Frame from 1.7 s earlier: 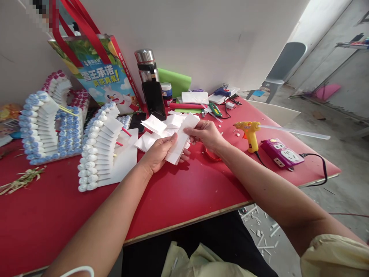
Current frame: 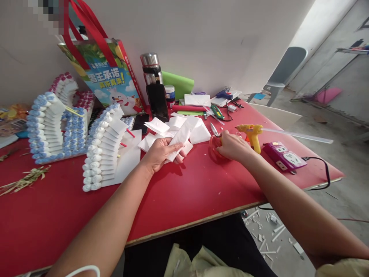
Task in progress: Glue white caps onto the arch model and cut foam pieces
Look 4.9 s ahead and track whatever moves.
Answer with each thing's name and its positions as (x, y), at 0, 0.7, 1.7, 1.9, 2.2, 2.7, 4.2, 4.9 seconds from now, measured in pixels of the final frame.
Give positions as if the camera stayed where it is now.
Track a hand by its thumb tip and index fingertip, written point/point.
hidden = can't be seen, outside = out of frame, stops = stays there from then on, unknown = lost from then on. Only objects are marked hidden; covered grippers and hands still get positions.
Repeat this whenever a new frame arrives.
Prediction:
red and yellow scissors: (218, 145) (212, 145) (201, 145) (201, 146) (202, 145) (217, 137) (227, 155) (227, 155)
white foam sheet: (181, 138) (169, 128) (177, 133) (176, 133) (176, 133) (160, 131) hidden hidden
white foam sheet: (200, 132) (200, 132) (200, 132) (200, 132) (200, 132) (200, 132) (220, 101) (179, 139)
left hand: (186, 145)/(183, 148) (173, 134)/(173, 136) (180, 139)/(181, 141) (179, 139)/(180, 141) (179, 140)/(179, 142) (167, 130)/(154, 116) (186, 144)/(185, 136) (166, 135)/(173, 131)
right hand: (221, 150)/(222, 140) (211, 149)/(210, 146) (197, 153)/(197, 150) (197, 154)/(198, 150) (196, 153)/(198, 149) (214, 134)/(219, 135) (235, 101)/(227, 104) (203, 115)/(199, 119)

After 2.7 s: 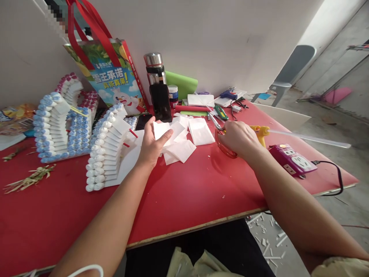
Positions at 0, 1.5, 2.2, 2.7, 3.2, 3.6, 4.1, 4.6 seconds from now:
red and yellow scissors: (223, 138) (234, 159) stops
white foam sheet: (201, 132) (224, 102) (182, 140) (189, 139) (192, 138) (194, 144) (200, 147) (195, 148)
left hand: (170, 131)/(157, 116) (189, 145)/(189, 137) (169, 135)/(176, 132) (173, 134)/(174, 130) (177, 138)/(176, 131) (176, 139)/(176, 133) (168, 140)/(179, 142) (180, 144)/(180, 133)
right hand: (218, 135)/(223, 136) (240, 101)/(232, 103) (207, 115)/(203, 119) (198, 133)/(201, 132) (205, 131)/(202, 126) (207, 132)/(205, 128) (211, 132)/(209, 131) unknown

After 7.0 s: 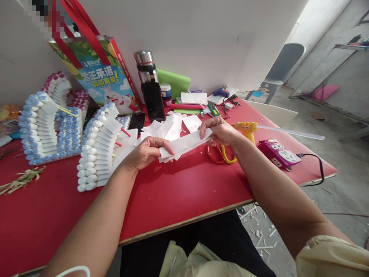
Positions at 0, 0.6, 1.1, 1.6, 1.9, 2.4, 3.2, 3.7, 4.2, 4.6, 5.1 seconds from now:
red and yellow scissors: (221, 152) (221, 152) (221, 152) (221, 152) (218, 149) (221, 145) (200, 143) (196, 143) stops
white foam sheet: (184, 144) (184, 156) (180, 147) (182, 146) (178, 140) (173, 135) (168, 133) (171, 135) (171, 134) (170, 134) (165, 144)
left hand: (164, 154)/(172, 151) (184, 154)/(187, 164) (184, 151)/(183, 155) (186, 155)/(186, 155) (181, 148)/(182, 150) (176, 142)/(177, 143) (173, 139)/(173, 139) stops
right hand: (208, 137)/(203, 136) (208, 143)/(198, 146) (187, 135)/(191, 132) (189, 129)/(195, 130) (215, 142)/(221, 136) (222, 152)/(223, 138) (198, 151)/(195, 146) (192, 154)/(191, 146) (189, 153)/(192, 148) (190, 153)/(191, 147) (187, 149)/(192, 146)

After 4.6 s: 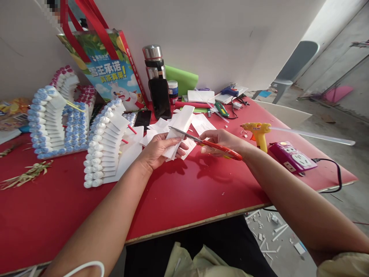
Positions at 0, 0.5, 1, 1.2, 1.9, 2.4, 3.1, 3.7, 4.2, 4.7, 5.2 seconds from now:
red and yellow scissors: (210, 144) (210, 143) (232, 149) (233, 155) (236, 157) stops
white foam sheet: (178, 132) (172, 142) (164, 125) (167, 130) hidden hidden hidden hidden hidden hidden hidden
white foam sheet: (203, 124) (203, 124) (203, 124) (203, 124) (206, 123) (212, 125) (196, 124) (183, 137) (194, 134) (199, 140) (202, 141)
left hand: (182, 139)/(183, 139) (181, 137)/(182, 137) (148, 113)/(159, 110) (160, 119)/(149, 103) (185, 136)/(175, 111) (187, 139)/(181, 116) (169, 122)/(183, 125) (170, 132)/(171, 122) (178, 134)/(176, 128) (175, 137)/(177, 132) (174, 140)/(177, 136)
right hand: (199, 153)/(200, 147) (198, 149)/(201, 146) (229, 145)/(235, 147) (227, 146)/(235, 148) (213, 133)/(212, 134) (219, 116)/(217, 121) (205, 130)/(205, 127) (204, 119)/(199, 125) (202, 130)/(203, 129) (210, 129)/(207, 125) (213, 128)/(212, 126)

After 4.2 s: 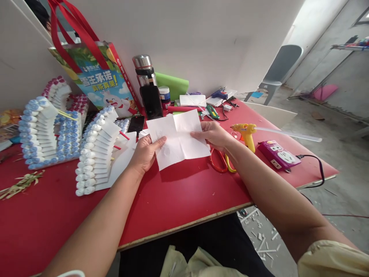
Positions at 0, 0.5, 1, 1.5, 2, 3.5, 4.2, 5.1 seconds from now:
white foam sheet: (179, 138) (183, 145) (184, 146) (185, 146) (181, 145) (181, 140) (181, 139) (182, 153)
left hand: (168, 139)/(167, 133) (165, 142)/(167, 137) (164, 145)/(167, 141) (158, 147)/(166, 141) (170, 144)/(168, 132) (169, 140)/(167, 136) (170, 141)/(169, 136) (163, 138)/(175, 149)
right hand: (191, 134)/(193, 133) (198, 132)/(196, 128) (201, 132)/(200, 129) (203, 131)/(201, 129) (194, 133)/(197, 129) (196, 131)/(189, 129) (197, 136)/(193, 134) (208, 144)/(196, 146)

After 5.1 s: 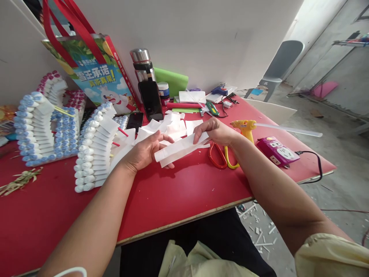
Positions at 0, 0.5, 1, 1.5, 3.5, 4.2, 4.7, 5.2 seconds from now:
red and yellow scissors: (223, 155) (223, 155) (223, 155) (223, 155) hidden (194, 138) stops
white foam sheet: (182, 148) (180, 155) (179, 148) (183, 140) (166, 130) stops
left hand: (162, 135)/(174, 145) (181, 147)/(182, 158) (181, 145)/(183, 152) (181, 150)/(181, 152) (166, 135)/(167, 137) stops
right hand: (207, 140)/(196, 142) (203, 142)/(193, 146) (186, 134)/(190, 137) (190, 127)/(192, 130) unknown

